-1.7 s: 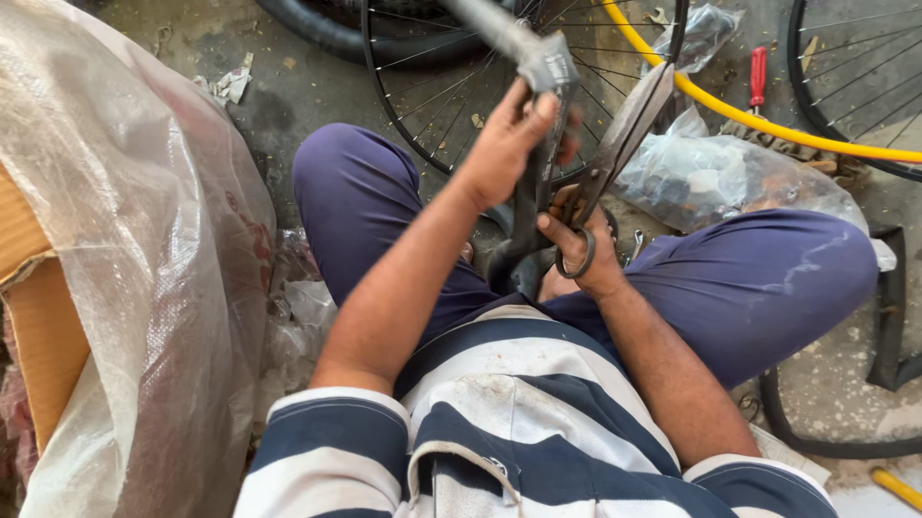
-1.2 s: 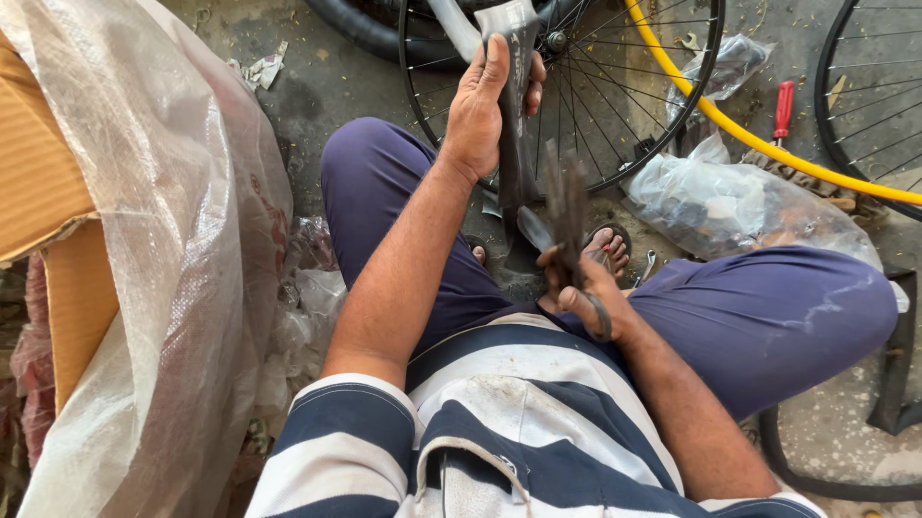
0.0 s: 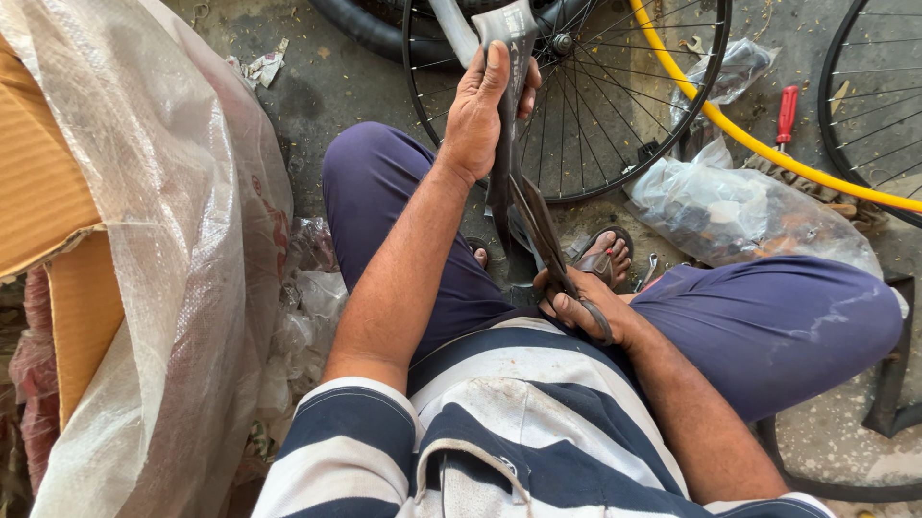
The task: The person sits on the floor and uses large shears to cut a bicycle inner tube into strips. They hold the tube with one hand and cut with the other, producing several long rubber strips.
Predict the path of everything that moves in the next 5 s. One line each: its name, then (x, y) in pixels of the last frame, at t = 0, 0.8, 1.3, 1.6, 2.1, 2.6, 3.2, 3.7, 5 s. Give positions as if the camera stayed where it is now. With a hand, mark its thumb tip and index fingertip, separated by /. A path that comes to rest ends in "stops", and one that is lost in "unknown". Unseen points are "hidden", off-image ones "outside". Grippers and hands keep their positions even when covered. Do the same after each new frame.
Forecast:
large metal shears: (549, 255) (560, 235) (557, 232) (556, 231) (560, 239) (617, 203) (588, 227) (544, 260) (560, 248)
grey rubber inner tube: (510, 101) (547, 130) (551, 131) (553, 140) (544, 131) (553, 199) (534, 130) (526, 94) (587, 69)
left hand: (492, 51)/(528, 64) (528, 114)/(564, 129) (530, 127)/(566, 139) (529, 134)/(565, 152) (531, 83)/(556, 90) (539, 161)/(557, 169) (531, 90)/(547, 97) (513, 66)/(542, 58) (614, 98)/(595, 42)
right hand: (555, 298)/(537, 287) (550, 268)/(539, 249) (547, 275)/(542, 277) (546, 270)/(546, 274) (549, 275)/(547, 275) (554, 236)/(574, 231) (550, 271)/(568, 246) (554, 309)/(533, 290) (561, 299)/(534, 265)

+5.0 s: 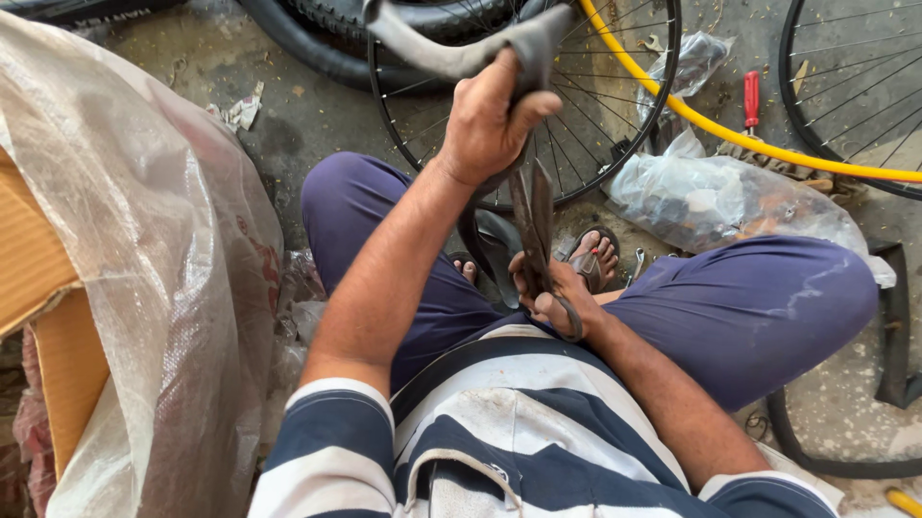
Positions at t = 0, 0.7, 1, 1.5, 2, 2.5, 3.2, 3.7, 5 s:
large metal shears: (536, 252) (550, 246) (553, 240) (540, 247) stops
grey rubber inner tube: (530, 79) (531, 130) (539, 146) (518, 115) (528, 142) (522, 151) stops
left hand: (559, 104)/(535, 53) (524, 141)/(527, 123) (538, 167)/(538, 148) (529, 113)/(543, 74) (516, 144)/(545, 127) (486, 141)/(549, 136) (492, 145)/(536, 133) (496, 160)/(543, 152) (509, 164)/(536, 145)
right hand: (540, 302)/(515, 271) (538, 282)/(530, 281) (543, 275)/(535, 280) (529, 289)/(531, 287) (541, 285)/(529, 283) (533, 283)/(534, 290) (538, 291)/(530, 284) (529, 286)/(535, 292) (527, 282)/(537, 273)

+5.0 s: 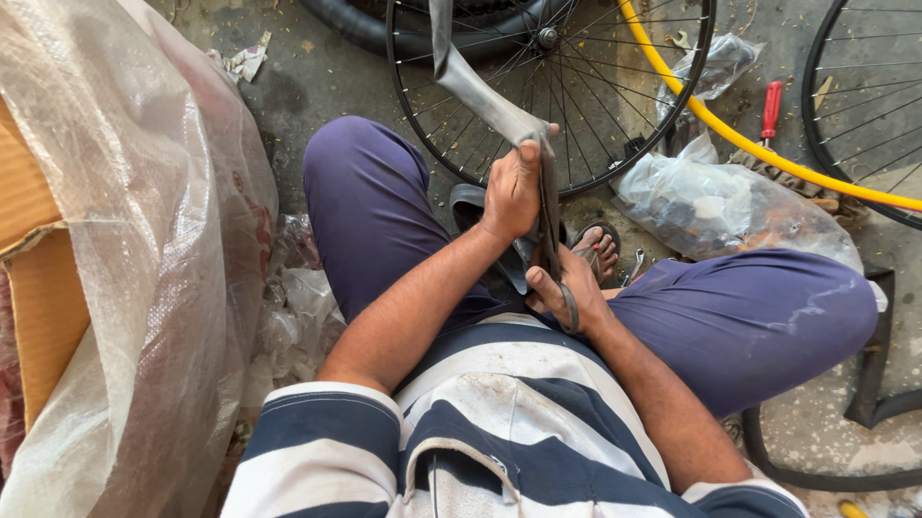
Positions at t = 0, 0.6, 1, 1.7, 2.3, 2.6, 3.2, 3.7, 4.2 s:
large metal shears: (549, 237) (560, 248) (554, 245) (548, 239) (548, 235) (583, 231) (538, 225) (534, 232) (561, 233)
grey rubber inner tube: (536, 140) (548, 78) (537, 103) (525, 103) (537, 123) (600, 115) (513, 129) (521, 127) (546, 146)
left hand: (527, 150)/(553, 134) (584, 101)/(594, 61) (552, 67)/(555, 39) (527, 111)/(533, 77) (551, 61)/(544, 62) outside (499, 56)/(534, 70) (511, 98)/(513, 117) (542, 151)/(554, 187)
right hand: (530, 274)/(538, 265) (543, 302)/(539, 286) (546, 301)/(530, 282) (533, 280)/(536, 283) (533, 277)/(537, 271) (558, 278)/(558, 252) (532, 254)/(533, 278) (530, 266)/(529, 289) (564, 253)/(530, 283)

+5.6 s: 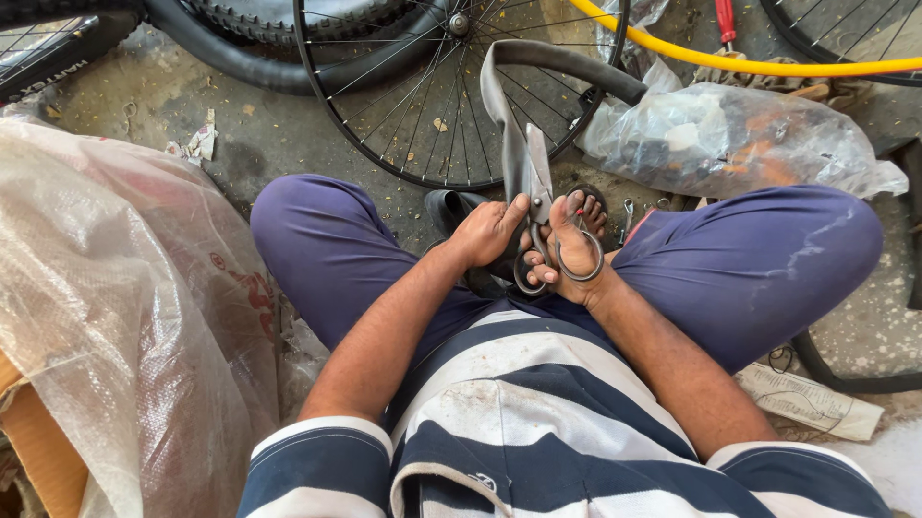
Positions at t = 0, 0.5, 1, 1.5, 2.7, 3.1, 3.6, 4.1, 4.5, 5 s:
large metal shears: (542, 206) (537, 210) (516, 213) (521, 213) (535, 210) (533, 216) (549, 213) (549, 216) (547, 213) (541, 218)
grey rubber inner tube: (514, 165) (511, 191) (491, 173) (496, 186) (514, 195) (513, 209) (526, 202) (527, 210) (522, 175) (520, 153)
left hand: (526, 203)/(517, 236) (496, 192)/(494, 174) (483, 110)/(504, 119) (489, 135)/(499, 148) (521, 128)/(518, 156) (514, 143)/(515, 166) (531, 162)/(526, 190) (538, 197)/(524, 219) (527, 86)/(522, 108) (524, 32)/(535, 53)
right hand: (576, 195)/(525, 240) (547, 211)/(521, 251) (532, 229)/(509, 265) (540, 228)/(508, 263) (546, 211)/(514, 258) (542, 220)/(518, 266) (571, 211)/(527, 237) (583, 200)/(540, 227) (539, 232)/(529, 258) (542, 258)/(524, 254)

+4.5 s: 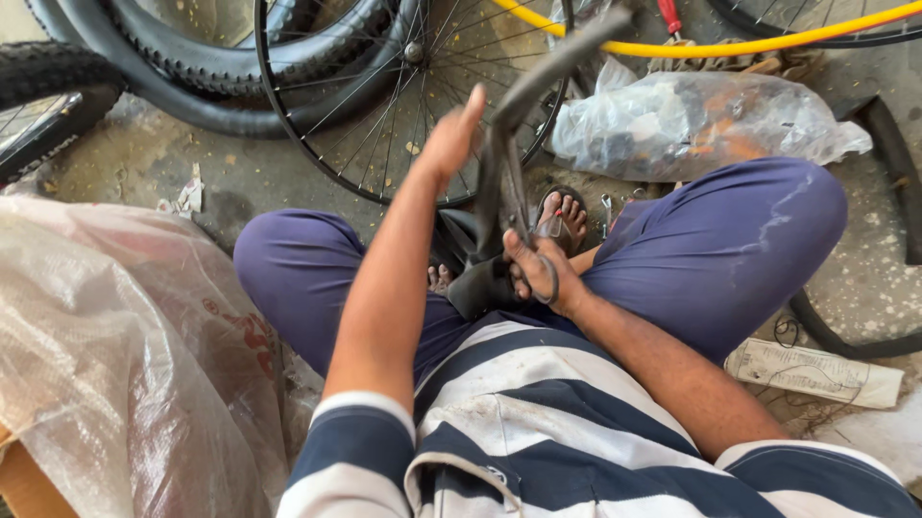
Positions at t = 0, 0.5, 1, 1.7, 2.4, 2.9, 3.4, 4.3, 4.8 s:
large metal shears: (519, 213) (510, 218) (497, 236) (510, 227) (528, 217) (532, 219) (541, 211) (550, 190) (648, 91)
grey rubber inner tube: (493, 180) (480, 157) (459, 183) (471, 161) (495, 182) (505, 191) (507, 207) (490, 206) (474, 201)
left hand: (481, 94)/(484, 116) (462, 43)/(479, 60) (482, 74)/(472, 79) (448, 129)/(453, 132) (492, 170)/(496, 176) (508, 196)/(498, 203) (505, 227)/(506, 224) (476, 228)/(464, 232) unknown
right hand: (513, 232)/(509, 260) (514, 256)/(502, 256) (519, 279)/(487, 274) (518, 269)/(494, 266) (551, 255)/(495, 265) (540, 255)/(502, 263) (549, 257)/(509, 261) (536, 248)/(523, 237) (601, 163)/(581, 129)

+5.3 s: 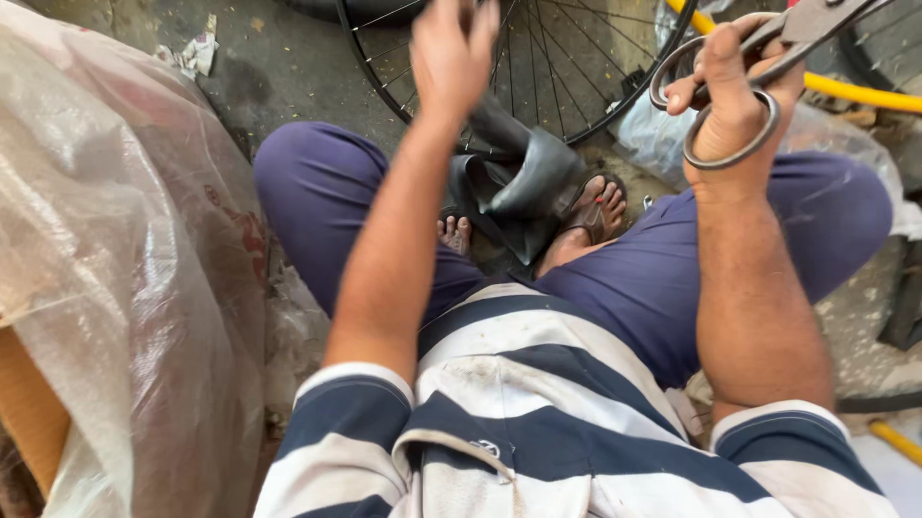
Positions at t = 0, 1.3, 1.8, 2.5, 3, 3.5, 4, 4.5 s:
large metal shears: (814, 17) (685, 78) (752, 11) (744, 45) (829, 40) (795, 32) outside (772, 16)
grey rubber inner tube: (521, 176) (531, 4) (574, 104) (568, 39) (601, 71) (583, 110) (593, 110) (591, 84)
left hand: (499, 28)/(482, 26) (613, 57)/(560, 10) (579, 170)/(557, 101) (559, 103)/(552, 22) (548, 130)/(579, 34) (565, 103)/(552, 93) (586, 113)/(590, 86) (571, 123)/(570, 94)
right hand: (719, 39)/(727, 46) (589, 103)/(631, 69) (634, 66)/(671, 53) (604, 112)/(655, 75) (656, 99)/(713, 63) (631, 112)/(684, 87) (642, 69)/(687, 39) (626, 88)/(671, 64)

